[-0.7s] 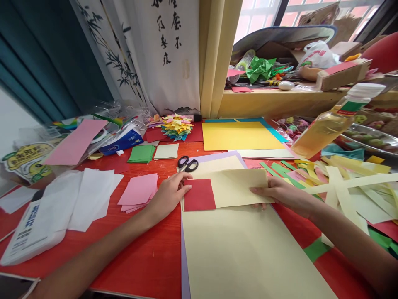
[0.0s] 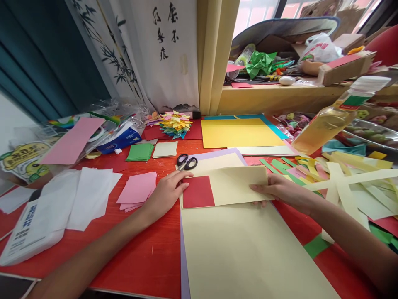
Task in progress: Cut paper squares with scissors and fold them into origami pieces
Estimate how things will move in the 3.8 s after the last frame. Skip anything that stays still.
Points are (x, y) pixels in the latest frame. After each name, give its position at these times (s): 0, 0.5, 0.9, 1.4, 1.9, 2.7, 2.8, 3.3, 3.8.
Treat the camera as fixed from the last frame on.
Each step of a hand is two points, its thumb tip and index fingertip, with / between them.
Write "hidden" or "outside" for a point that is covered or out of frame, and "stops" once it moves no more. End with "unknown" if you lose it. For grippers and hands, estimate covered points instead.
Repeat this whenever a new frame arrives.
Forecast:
left hand: (187, 182)/(194, 177) (188, 183)/(195, 178) (187, 182)/(194, 178) (188, 183)/(193, 179) (177, 165)/(179, 167) (197, 190)/(196, 180) (197, 190)/(194, 177) stops
right hand: (251, 188)/(243, 188) (250, 187)/(249, 192) (251, 189)/(248, 192) (251, 189)/(245, 188) (258, 187)/(263, 184) (259, 189)/(256, 183) (258, 189)/(254, 184) (258, 190)/(254, 185) (258, 190)/(256, 188)

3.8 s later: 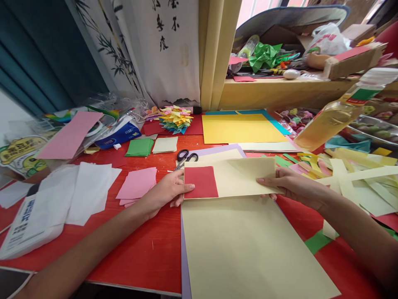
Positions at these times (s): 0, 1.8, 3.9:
red paper square: (201, 183) (220, 211) (196, 176)
folded pale yellow paper strip: (231, 178) (277, 212) (230, 170)
black-handled scissors: (183, 159) (183, 159) (290, 158)
left hand: (197, 185)/(193, 171) (211, 213)/(214, 208) (193, 181)/(197, 174)
right hand: (260, 185)/(258, 184) (242, 157)/(232, 159) (264, 171)/(270, 169)

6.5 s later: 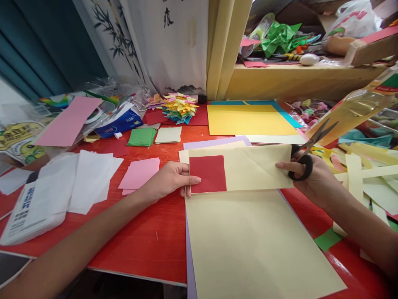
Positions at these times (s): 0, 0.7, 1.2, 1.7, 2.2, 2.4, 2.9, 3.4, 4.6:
black-handled scissors: (307, 149) (312, 153) (307, 154) (308, 152) (305, 152) (305, 152) (308, 153) (313, 155) (305, 153)
left hand: (204, 180)/(193, 185) (199, 176)/(186, 184) (200, 177)/(186, 184) (203, 179)/(186, 186) (205, 184)/(199, 188) (205, 184)/(201, 189) (202, 178)/(200, 170) (196, 175)/(200, 149) (200, 171)/(197, 153)
right hand: (276, 166)/(283, 158) (279, 170)/(288, 155) (278, 168)/(286, 158) (277, 166)/(277, 156) (276, 170)/(290, 164) (276, 170)/(291, 165) (278, 167)/(283, 157) (280, 169)/(288, 158) (276, 168)/(276, 156)

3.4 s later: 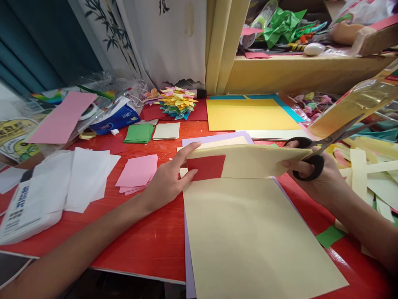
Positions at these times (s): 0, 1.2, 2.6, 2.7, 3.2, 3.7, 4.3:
red paper square: (206, 168) (206, 171) (206, 172) (205, 171) (200, 164) (213, 166) (218, 173)
folded pale yellow paper strip: (241, 162) (242, 163) (241, 165) (241, 165) (237, 153) (252, 147) (267, 140)
black-handled scissors: (317, 149) (309, 148) (305, 148) (305, 148) (320, 144) (292, 179) (287, 176)
left hand: (195, 172)/(198, 145) (198, 168)/(196, 149) (198, 168)/(196, 162) (198, 167)/(195, 162) (193, 165)/(190, 160) (201, 163)/(198, 164) (216, 175)/(216, 166)
right hand: (282, 165)/(291, 153) (278, 164)/(278, 151) (275, 165)/(276, 152) (274, 165)/(278, 154) (297, 147)/(299, 153) (247, 180)/(253, 182) (247, 176)/(250, 178)

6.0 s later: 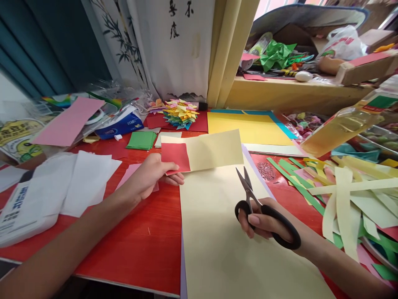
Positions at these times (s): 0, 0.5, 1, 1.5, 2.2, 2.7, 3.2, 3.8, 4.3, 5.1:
red paper square: (175, 157) (173, 148) (180, 152) (201, 172) (205, 178) (206, 178) (204, 176) (204, 175) (206, 180) (208, 181)
folded pale yellow paper strip: (203, 152) (205, 145) (215, 136) (247, 148) (254, 154) (254, 155) (251, 151) (249, 149) (253, 155) (247, 159)
black-handled scissors: (253, 201) (251, 221) (245, 217) (247, 211) (248, 212) (247, 213) (244, 208) stops
left hand: (183, 166)/(182, 176) (179, 160)/(176, 170) (189, 164)/(187, 179) (211, 184)/(212, 204) (216, 192)/(215, 210) (216, 192)/(213, 212) (215, 189)/(214, 209) (216, 189)/(212, 215) (217, 193)/(213, 217) (218, 194)/(215, 221)
right hand: (244, 219)/(250, 235) (245, 254)/(253, 255) (234, 245)/(249, 245) (236, 227)/(253, 236) (235, 225)/(250, 235) (231, 223)/(253, 234) (229, 215)/(252, 233) (227, 214)/(251, 235) stops

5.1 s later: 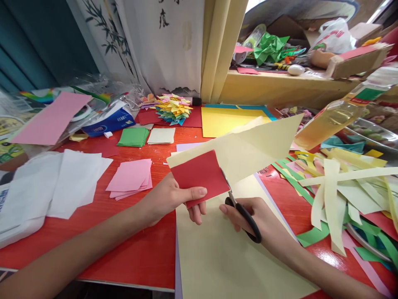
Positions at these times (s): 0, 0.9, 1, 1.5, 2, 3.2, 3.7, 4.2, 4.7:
red paper square: (201, 177) (203, 182) (204, 182) (195, 178) (183, 173) (191, 176) (190, 171) (193, 170) (197, 176)
folded pale yellow paper strip: (239, 154) (230, 163) (230, 163) (228, 169) (213, 174) (218, 175) (216, 170) (221, 163) (224, 164)
black-handled scissors: (235, 202) (236, 201) (235, 200) (239, 205) (254, 180) hidden (237, 202) (237, 208) (229, 195)
left hand: (211, 190)/(208, 217) (212, 193)/(206, 223) (212, 193)/(207, 222) (198, 189)/(194, 202) (186, 182)/(182, 193) (196, 187)/(189, 200) (193, 182)/(186, 192) (196, 181)/(188, 199) (203, 185)/(197, 209)
right hand: (220, 206)/(241, 228) (219, 206)/(241, 227) (219, 205)/(241, 227) (235, 204)/(246, 245) (255, 183)/(240, 208) unknown

